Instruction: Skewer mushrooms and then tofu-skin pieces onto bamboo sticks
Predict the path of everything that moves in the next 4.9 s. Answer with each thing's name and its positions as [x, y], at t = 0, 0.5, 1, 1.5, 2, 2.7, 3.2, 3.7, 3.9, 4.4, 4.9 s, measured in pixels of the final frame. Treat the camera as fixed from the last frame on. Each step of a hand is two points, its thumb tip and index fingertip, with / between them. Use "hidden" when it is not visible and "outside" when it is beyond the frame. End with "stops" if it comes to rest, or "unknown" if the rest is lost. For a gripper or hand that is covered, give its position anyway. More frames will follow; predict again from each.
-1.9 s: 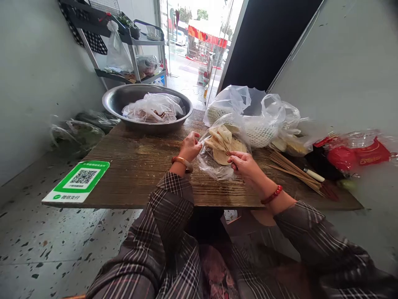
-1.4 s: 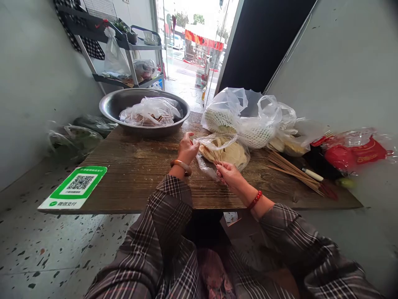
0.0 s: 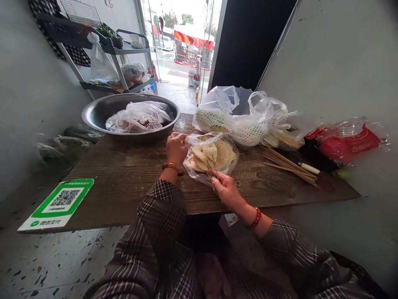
bunch of tofu-skin skewers: [204, 158] [194, 156] [196, 159] [195, 158] [179, 156] stops
clear plastic bag of tofu skin: [211, 156] [210, 155] [213, 154] [215, 153] [219, 153] [212, 154] [212, 153] [218, 151] stops
bamboo skewer: hidden hidden hidden hidden hidden hidden [267, 156] [245, 148] [230, 147] [228, 152] [230, 150]
left hand: [185, 141]/[189, 139] [182, 131]/[186, 141] [195, 140]/[188, 133] [198, 138]/[191, 134] [201, 140]/[192, 137] [207, 148]/[206, 148] [207, 149]/[207, 148] [209, 150]/[209, 149] [211, 152]/[211, 149] [215, 160]/[216, 158] [212, 159]/[213, 161]
right hand: [211, 178]/[205, 176] [197, 180]/[194, 178] [198, 178]/[199, 176] [192, 171]/[192, 166] [242, 161]/[239, 157] [272, 160]/[268, 158] [264, 156]/[261, 157] [239, 146]/[235, 145] [228, 144]/[225, 146] stops

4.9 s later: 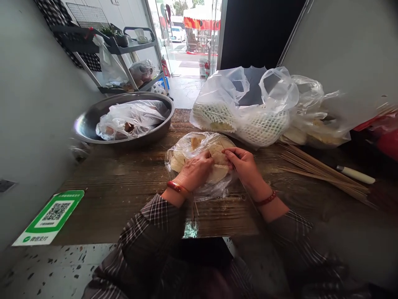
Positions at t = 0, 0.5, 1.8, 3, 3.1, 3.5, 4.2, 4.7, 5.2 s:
bamboo skewer: [231, 158] [241, 164] [239, 173] [221, 169] stops
half-round tofu-skin piece: [217, 159] [209, 151] [221, 150] [201, 149] [201, 150] [202, 149] [202, 148] [209, 152] [208, 153]
left hand: [210, 167]/[212, 169] [208, 151]/[204, 150] [219, 156]/[220, 152] [205, 149]/[204, 146] [206, 149]/[204, 146] [205, 149]/[203, 145] [204, 152]/[199, 149] [212, 156]/[207, 152] [209, 151]/[210, 148]
right hand: [224, 152]/[221, 153] [234, 149]/[230, 149] [231, 151]/[231, 154] [217, 172]/[208, 170] [215, 173]/[208, 170] [216, 172]/[215, 181] [217, 172]/[218, 182] [218, 169]/[219, 178] [217, 169]/[217, 176]

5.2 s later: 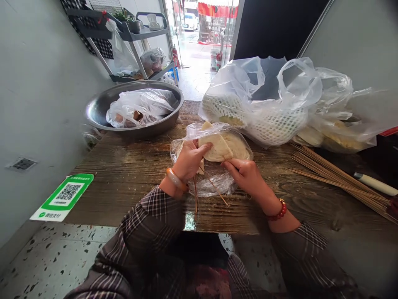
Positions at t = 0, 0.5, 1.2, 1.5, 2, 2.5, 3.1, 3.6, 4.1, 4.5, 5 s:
left hand: [218, 144]/[218, 141] [216, 146]/[219, 145] [209, 138]/[210, 139] [209, 137]/[207, 141] [214, 141]/[210, 145] [217, 143]/[215, 142] [206, 138]/[206, 140] [209, 139]/[211, 141] [213, 138]/[216, 143] [210, 137]/[212, 137] [207, 135]/[210, 138]

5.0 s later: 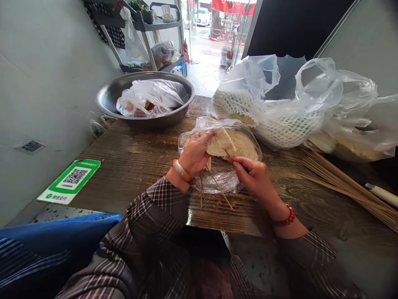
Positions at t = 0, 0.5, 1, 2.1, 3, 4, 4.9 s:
clear plastic bag of tofu skin: [221, 154] [221, 154] [220, 154] [213, 151] [229, 151] [222, 154] [221, 152]
bamboo skewer: [230, 156] [229, 157] [230, 157] [217, 158] [207, 197] stops
half-round tofu-skin piece: [220, 144] [217, 143] [219, 145] [202, 142] [191, 143] stops
bamboo skewer: hidden hidden hidden hidden hidden [302, 156] [267, 148]
left hand: [217, 129]/[220, 133] [211, 130]/[213, 127] [216, 128]/[218, 125] [191, 112]/[192, 108] [208, 116]/[206, 116] [220, 142]/[222, 141] [235, 151]/[245, 143]
right hand: [234, 163]/[228, 163] [233, 164]/[227, 164] [233, 164]/[227, 164] [211, 156]/[208, 160] [220, 154]/[221, 163] [288, 150]/[285, 147] [258, 138]/[252, 138]

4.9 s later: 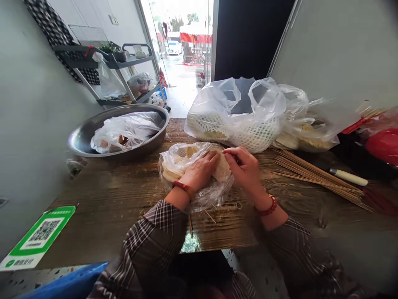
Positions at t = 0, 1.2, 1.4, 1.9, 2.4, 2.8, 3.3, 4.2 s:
bamboo skewer: [236, 160] [230, 165] [227, 164] [219, 175] [213, 176] stops
half-round tofu-skin piece: [220, 166] [212, 160] [209, 163] [188, 155] [185, 154] [184, 153] [190, 154] [193, 159]
left hand: [214, 166]/[222, 156] [203, 157]/[206, 150] [209, 162]/[209, 161] [190, 152]/[188, 153] [187, 151]/[183, 152] [188, 151]/[184, 152] [193, 152]/[190, 153] [194, 154]/[195, 154]
right hand: [226, 154]/[222, 154] [216, 162]/[216, 160] [213, 166]/[212, 161] [216, 171]/[210, 172] [208, 179]/[203, 173] [209, 178]/[203, 178] [209, 177]/[204, 178] [208, 177]/[207, 180]

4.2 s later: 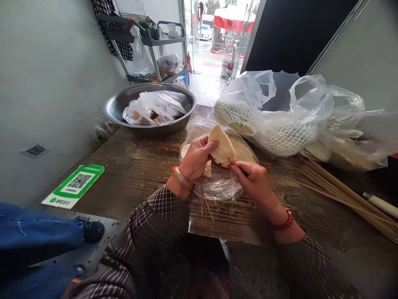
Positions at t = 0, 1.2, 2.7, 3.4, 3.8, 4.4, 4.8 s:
left hand: [224, 141]/[221, 142] [218, 140]/[216, 140] [219, 138]/[217, 138] [216, 140]/[215, 143] [221, 142]/[217, 149] [215, 138]/[216, 140] [220, 140]/[217, 140]
right hand: [230, 167]/[227, 170] [232, 166]/[226, 167] [232, 165]/[227, 167] [231, 168]/[226, 168] [229, 166]/[227, 172] [231, 168]/[223, 162] [233, 165]/[225, 162]

